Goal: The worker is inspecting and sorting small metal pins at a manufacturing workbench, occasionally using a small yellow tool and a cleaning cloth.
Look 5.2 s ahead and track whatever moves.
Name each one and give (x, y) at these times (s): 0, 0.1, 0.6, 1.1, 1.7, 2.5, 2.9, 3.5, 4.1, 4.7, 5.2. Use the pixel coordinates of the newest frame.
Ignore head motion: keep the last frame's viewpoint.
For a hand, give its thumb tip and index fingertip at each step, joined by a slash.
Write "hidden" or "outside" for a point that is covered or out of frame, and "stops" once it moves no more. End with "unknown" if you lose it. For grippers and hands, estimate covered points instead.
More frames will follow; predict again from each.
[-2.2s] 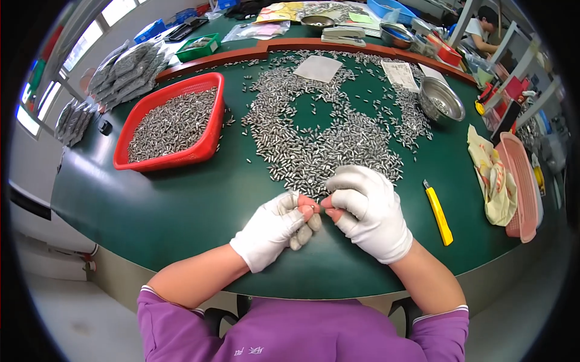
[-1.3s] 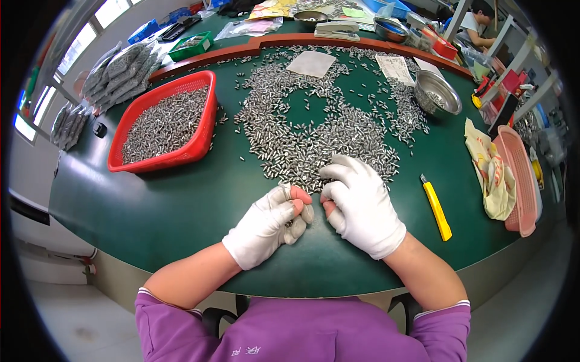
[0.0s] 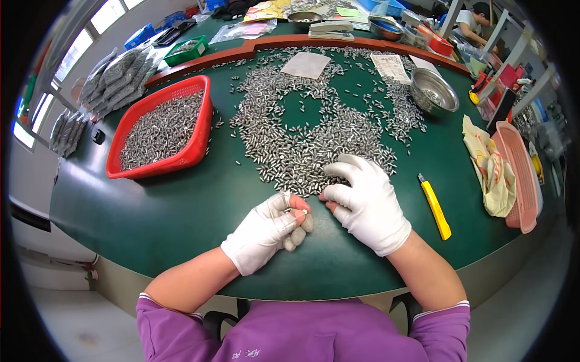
yellow utility knife: (435, 207) (435, 207) (435, 207) (432, 196) (355, 295) (327, 282) (327, 284) (418, 201) (434, 194) stops
handful of small metal pins: (290, 226) (290, 226) (289, 226) hidden hidden hidden hidden hidden (279, 218) (285, 231) (282, 230)
left hand: (301, 211)/(306, 208) (302, 210)/(307, 208) (300, 210)/(306, 208) (296, 210)/(299, 213) (303, 267)/(302, 261) (299, 271)/(295, 266) (300, 272)/(295, 270) (295, 244)/(289, 242) (289, 196)/(294, 205) (306, 222)/(307, 220) (295, 209)/(303, 215)
right hand: (333, 202)/(330, 194) (329, 208)/(327, 198) (324, 213)/(320, 201) (423, 195)/(433, 174) (353, 311)/(355, 276) (336, 314)/(331, 276) (340, 314)/(333, 278) (422, 238)/(419, 203) (326, 198)/(327, 192) (312, 223)/(312, 213) (316, 221)/(314, 211)

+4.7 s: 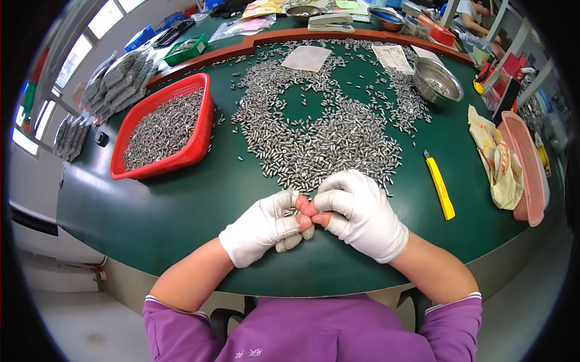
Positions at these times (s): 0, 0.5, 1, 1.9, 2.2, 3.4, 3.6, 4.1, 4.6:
handful of small metal pins: (288, 226) (286, 226) (283, 217) (288, 227) (285, 226) (287, 225) (285, 225) (284, 223) (286, 210)
left hand: (309, 217)/(311, 215) (297, 204)/(306, 210) (291, 201)/(300, 199) (303, 209)/(306, 211) (299, 202)/(302, 209) (301, 205)/(304, 206) (299, 202)/(304, 204) (297, 201)/(303, 200) (299, 206)/(298, 201)
right hand: (316, 218)/(316, 207) (320, 215)/(317, 205) (326, 202)/(324, 193) (316, 211)/(315, 200) (320, 209)/(319, 198) (319, 210)/(315, 197) (323, 206)/(321, 195) (329, 200)/(325, 190) (328, 199)/(327, 189)

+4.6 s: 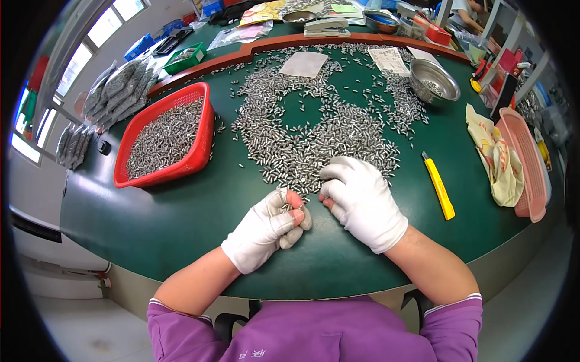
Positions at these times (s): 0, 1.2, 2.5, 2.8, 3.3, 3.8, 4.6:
handful of small metal pins: (286, 215) (289, 225) (289, 224) (289, 225) (290, 229) (289, 232) (286, 224)
left hand: (299, 211)/(298, 206) (296, 205)/(305, 209) (290, 201)/(307, 205) (291, 202)/(306, 205) (301, 211)/(308, 211) (298, 208)/(307, 212) (290, 203)/(303, 202)
right hand: (328, 203)/(327, 194) (330, 202)/(332, 194) (330, 200)/(328, 190) (330, 199)/(329, 189) (318, 213)/(321, 199) (319, 214)/(320, 203) (332, 201)/(332, 193)

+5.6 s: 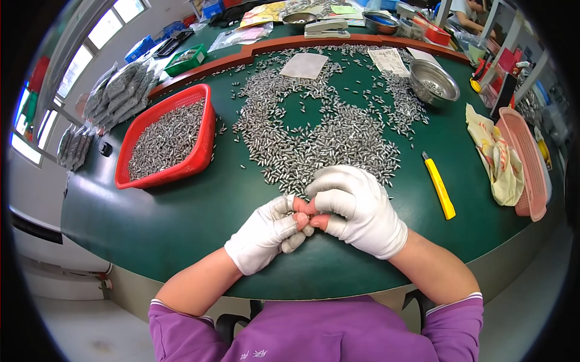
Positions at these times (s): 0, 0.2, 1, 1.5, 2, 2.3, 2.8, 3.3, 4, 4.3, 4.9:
yellow utility knife: (440, 186) (440, 186) (440, 186) (441, 185) (348, 290) (328, 283) (323, 277) (320, 277) (433, 196) (436, 194) (440, 192)
handful of small metal pins: (289, 232) (288, 228) (279, 216) hidden hidden hidden hidden hidden hidden (281, 211) (278, 218)
left hand: (301, 217)/(306, 211) (298, 207)/(304, 206) (285, 195)/(290, 200) (298, 234)/(296, 233) (299, 269)/(299, 263) (300, 268)/(297, 265) (301, 269)/(295, 266) (299, 272)/(296, 267) (290, 240)/(286, 238) (281, 192)/(287, 197) (281, 197)/(293, 206)
right hand: (316, 224)/(315, 206) (320, 214)/(320, 200) (400, 146)/(403, 125) (438, 199)/(443, 189) (355, 307)/(354, 273) (343, 306)/(334, 273) (337, 307)/(328, 273) (335, 307)/(326, 273) (430, 213)/(436, 184) (413, 191)/(413, 173) (319, 192)/(323, 188)

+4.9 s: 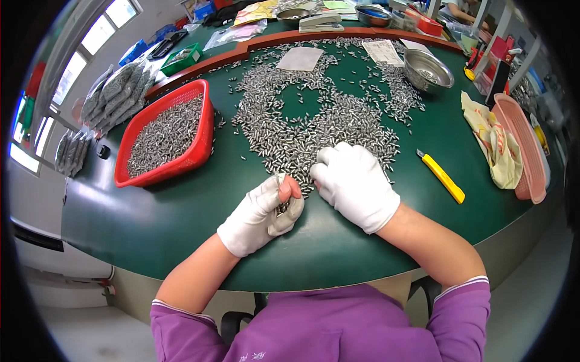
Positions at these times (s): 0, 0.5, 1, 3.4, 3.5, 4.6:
yellow utility knife: (441, 176) (441, 176) (441, 176) (440, 172) (441, 175) (354, 269)
left hand: (284, 185)/(296, 194) (303, 201)/(301, 198) (301, 202)/(296, 199) (241, 150)/(252, 160) (231, 141)/(242, 150) (303, 264)/(304, 258)
right hand: (321, 181)/(325, 177) (312, 200)/(314, 193) (310, 205)/(315, 196) (437, 177)/(446, 157) (438, 185)/(448, 163) (364, 293)/(358, 260)

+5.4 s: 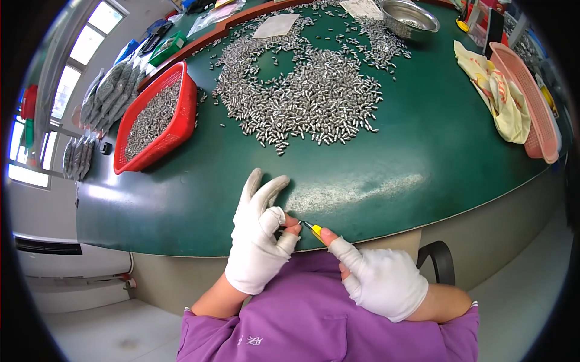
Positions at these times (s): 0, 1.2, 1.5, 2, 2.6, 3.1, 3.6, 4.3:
yellow utility knife: (320, 233) (441, 118) stops
left hand: (291, 227)/(283, 225) (247, 132)/(251, 126) (245, 135)/(252, 131) (252, 134)/(256, 130) (258, 135)/(267, 133) (280, 155)/(285, 156) (268, 150)/(280, 156) (255, 142)/(272, 142)
right hand: (347, 269)/(326, 229) (342, 162)/(324, 150) (314, 158)/(301, 144) (491, 195)/(502, 189) (306, 141)/(308, 132) (297, 157)/(290, 145) (294, 156)/(285, 143) (310, 144)/(307, 135)

